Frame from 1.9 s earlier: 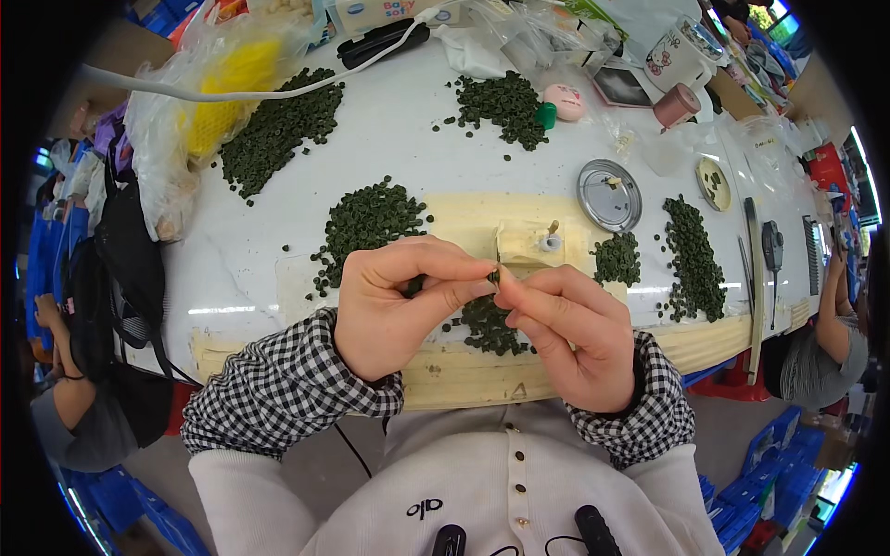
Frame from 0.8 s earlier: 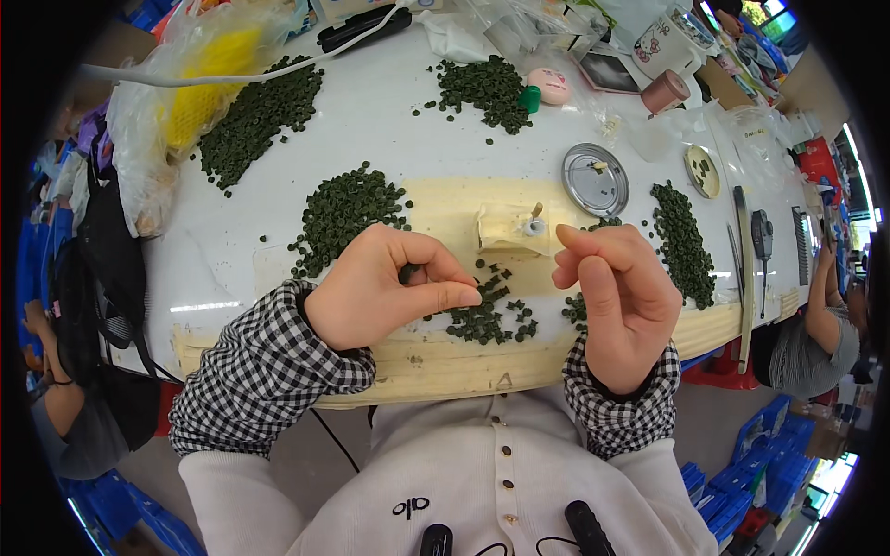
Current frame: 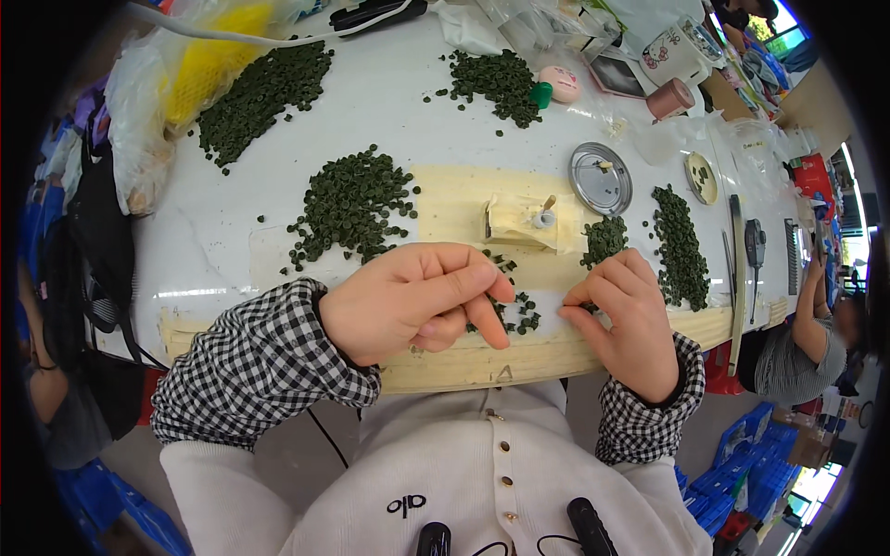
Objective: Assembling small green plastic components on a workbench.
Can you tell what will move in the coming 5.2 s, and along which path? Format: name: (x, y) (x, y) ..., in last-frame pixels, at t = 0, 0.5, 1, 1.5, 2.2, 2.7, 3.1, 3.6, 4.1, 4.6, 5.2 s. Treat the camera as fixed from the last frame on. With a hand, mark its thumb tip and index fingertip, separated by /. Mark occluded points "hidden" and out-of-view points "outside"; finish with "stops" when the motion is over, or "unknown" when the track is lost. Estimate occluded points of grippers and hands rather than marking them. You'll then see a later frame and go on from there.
left hand: (482, 271)/(506, 297) (510, 330)/(540, 336) (483, 262)/(508, 264) (455, 221)/(481, 222) (456, 219)/(479, 203) (457, 222)/(477, 212) stops
right hand: (573, 313)/(584, 303) (581, 298)/(584, 291) (538, 287)/(530, 264) (512, 321)/(510, 306) (495, 302)/(494, 292) (527, 304)/(528, 300) (548, 290)/(546, 288) (556, 292)/(559, 286) (525, 305)/(521, 293) (522, 310)/(522, 300) (481, 300)/(481, 293)

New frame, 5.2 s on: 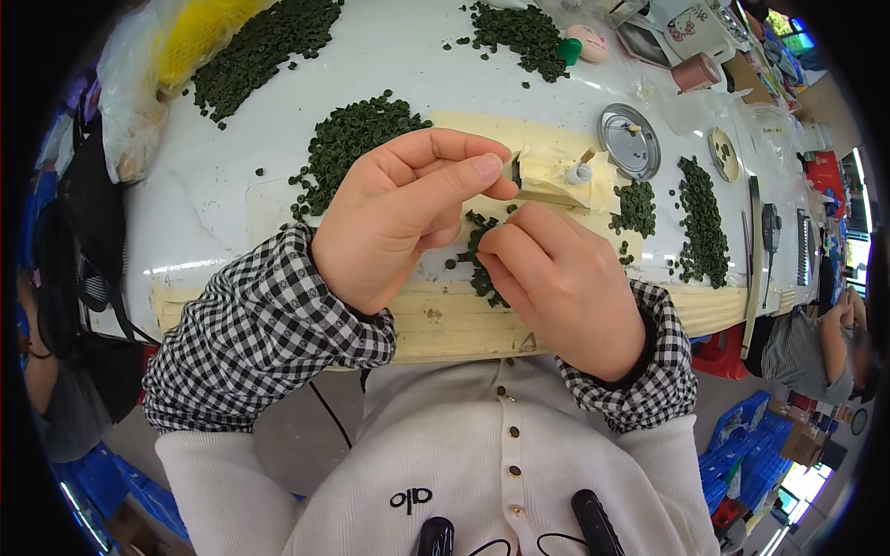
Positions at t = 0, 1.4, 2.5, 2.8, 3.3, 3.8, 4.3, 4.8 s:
left hand: (484, 164)/(502, 155) (479, 149)/(502, 174) (520, 253)/(526, 235) (513, 258)/(520, 237) (506, 243)/(525, 236) (504, 238)/(516, 227) (501, 231)/(521, 218) (503, 231)/(524, 221)
right hand: (503, 261)/(505, 253) (526, 248)/(530, 233) (579, 266)/(556, 245) (576, 259)/(550, 248) (555, 252)/(560, 237) (544, 264)/(545, 235) (540, 275)/(538, 233) (544, 276)/(542, 232)

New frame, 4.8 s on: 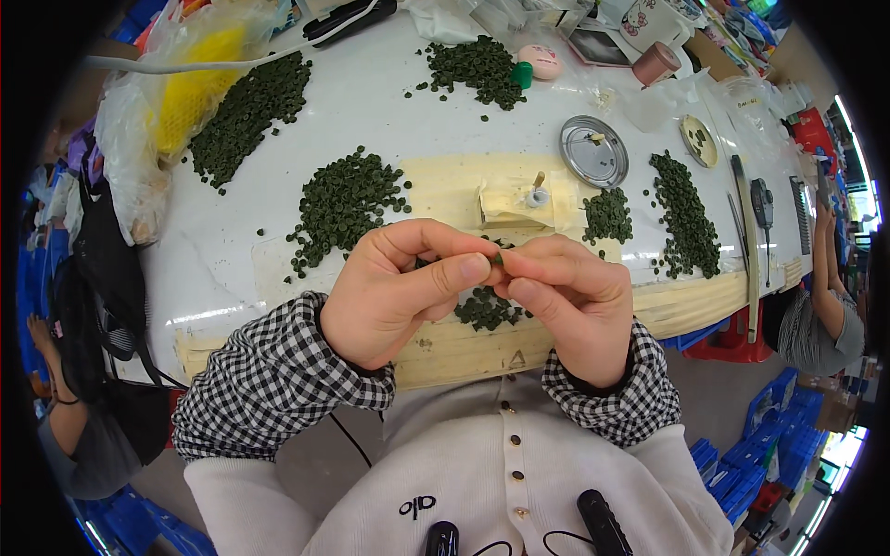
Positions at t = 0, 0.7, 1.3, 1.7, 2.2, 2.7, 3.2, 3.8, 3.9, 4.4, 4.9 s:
wooden-handled needle applicator: (540, 181) (540, 181) (540, 181) (540, 181) (540, 181) (540, 181) (540, 181) (552, 216) (546, 218) (536, 224) (544, 176)
small green plastic component: (496, 260) (498, 272) (497, 271) (499, 270) (499, 270) (500, 267) (485, 251) (487, 256) (486, 255) (486, 256) (478, 250)
left hand: (466, 263)/(486, 251) (484, 289)/(476, 264) (477, 293)/(474, 270) (481, 282)/(486, 262) (477, 283)/(484, 266) (475, 280)/(482, 264) (469, 266)/(468, 250) (469, 271)/(468, 255) (474, 267)/(475, 250) (473, 269)/(474, 252) (462, 266)/(461, 250)
right hand: (513, 297)/(501, 259) (513, 287)/(508, 261) (512, 282)/(510, 259) (514, 281)/(512, 258) (514, 279)/(514, 259) (518, 278)/(520, 249) (547, 188)/(557, 173) (542, 221)/(544, 208) (531, 227)/(538, 211) (532, 233)/(529, 222) (555, 179)/(566, 169)

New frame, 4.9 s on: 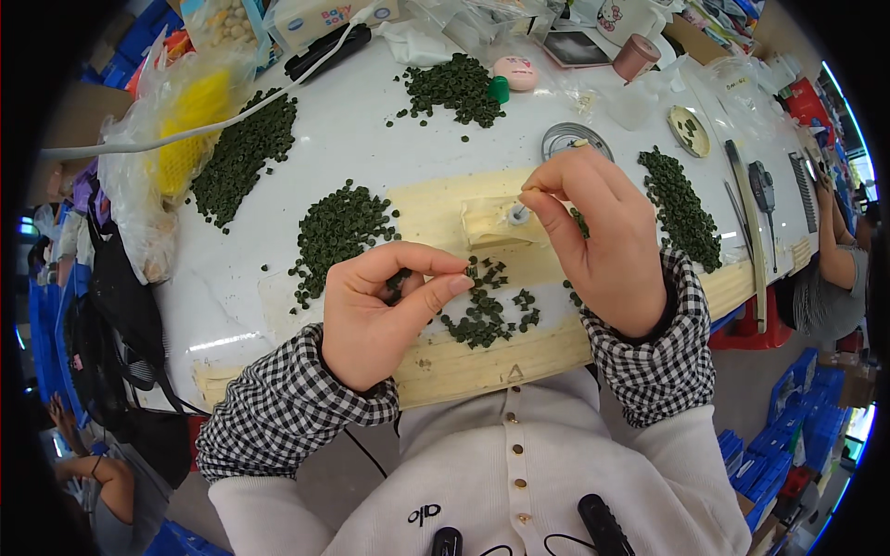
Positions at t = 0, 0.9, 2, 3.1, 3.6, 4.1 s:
small green plastic component: (470, 272) (464, 266) (457, 250) (461, 263) (466, 263) (480, 279)
left hand: (455, 289)/(453, 273) (448, 279)/(444, 265) (444, 271)/(442, 255) (441, 284)/(445, 267) (454, 282)/(457, 262) (466, 294)/(469, 273)
right hand: (538, 196)/(547, 185) outside/(654, 510) (499, 289)/(470, 246) (505, 297)/(469, 265) (499, 287)/(482, 257) (499, 286)/(492, 266)

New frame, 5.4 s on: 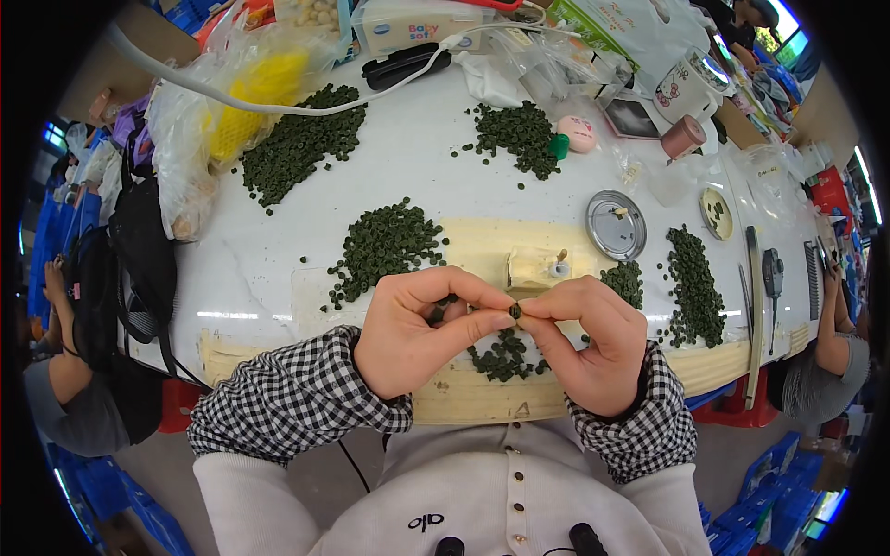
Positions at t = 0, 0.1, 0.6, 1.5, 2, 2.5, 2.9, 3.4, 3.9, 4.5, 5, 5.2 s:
left hand: (497, 322)/(503, 305) (497, 321)/(505, 304) (497, 322)/(506, 304) (494, 341)/(495, 328) (410, 213)/(433, 230) (389, 274)/(397, 237) (368, 281)/(402, 264) (390, 308)/(416, 289) (448, 301)/(472, 298) (466, 329)/(481, 307) (545, 328)/(558, 313) (553, 328)/(570, 314)
right hand: (531, 320)/(532, 305) (531, 320)/(532, 305) (531, 321)/(532, 306) (552, 308)/(556, 290) (557, 305)/(563, 290) (633, 302)/(639, 290) (602, 341)/(609, 333) (587, 345)/(592, 331) (582, 350)/(588, 340) (569, 372)/(574, 364) (591, 355)/(599, 341) (606, 340)/(607, 319)

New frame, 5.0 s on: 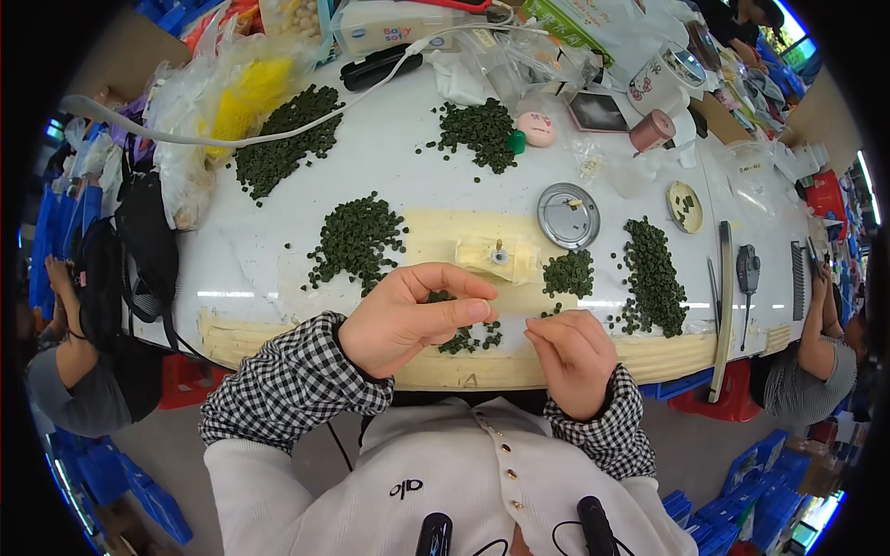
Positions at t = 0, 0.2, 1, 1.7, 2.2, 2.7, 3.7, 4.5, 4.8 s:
wooden-handled needle applicator: (499, 245) (499, 245) (499, 245) (499, 245) (499, 245) (499, 245) (499, 245) (512, 256) (517, 262)
small green plastic component: hidden (498, 306) (485, 295) (489, 297) (487, 289) (478, 292) (479, 286) (471, 268) (477, 275)
left hand: (476, 307)/(492, 295) (484, 308)/(503, 296) (471, 302)/(483, 288) (476, 307)/(481, 292) (473, 303)/(477, 289) (465, 303)/(471, 286) (466, 295)/(472, 281) (460, 279)/(464, 265) (463, 285)/(468, 269)
right hand: (534, 335)/(538, 322) (541, 321)/(538, 302) (508, 304)/(507, 286) (502, 304)/(504, 291) (498, 311)/(497, 287) (493, 318)/(492, 287) (491, 315)/(483, 286) (511, 253)/(520, 245) (535, 257)/(541, 248)

